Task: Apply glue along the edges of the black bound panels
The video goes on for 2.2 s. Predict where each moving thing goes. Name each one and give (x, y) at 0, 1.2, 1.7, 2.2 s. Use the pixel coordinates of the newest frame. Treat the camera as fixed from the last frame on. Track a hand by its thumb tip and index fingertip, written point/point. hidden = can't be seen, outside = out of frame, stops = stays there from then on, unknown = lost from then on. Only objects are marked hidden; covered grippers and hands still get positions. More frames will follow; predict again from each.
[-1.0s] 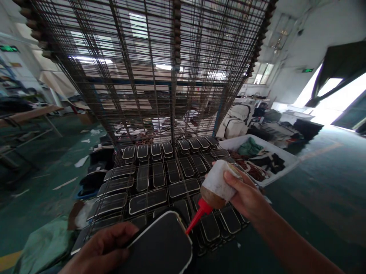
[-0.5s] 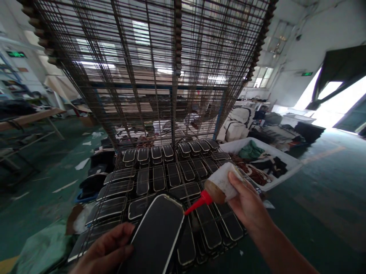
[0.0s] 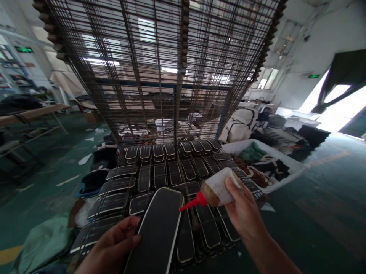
black panel with bound edge: (157, 234) (135, 235) (140, 220) (140, 216)
glue bottle with red nozzle: (220, 189) (197, 224) (207, 202) (199, 217)
left hand: (147, 234)/(144, 226) (126, 215)/(123, 209) (123, 223)/(117, 222) (124, 223)/(116, 223)
right hand: (227, 178)/(225, 174) (206, 212)/(205, 195) (217, 193)/(218, 182) (211, 210)/(211, 194)

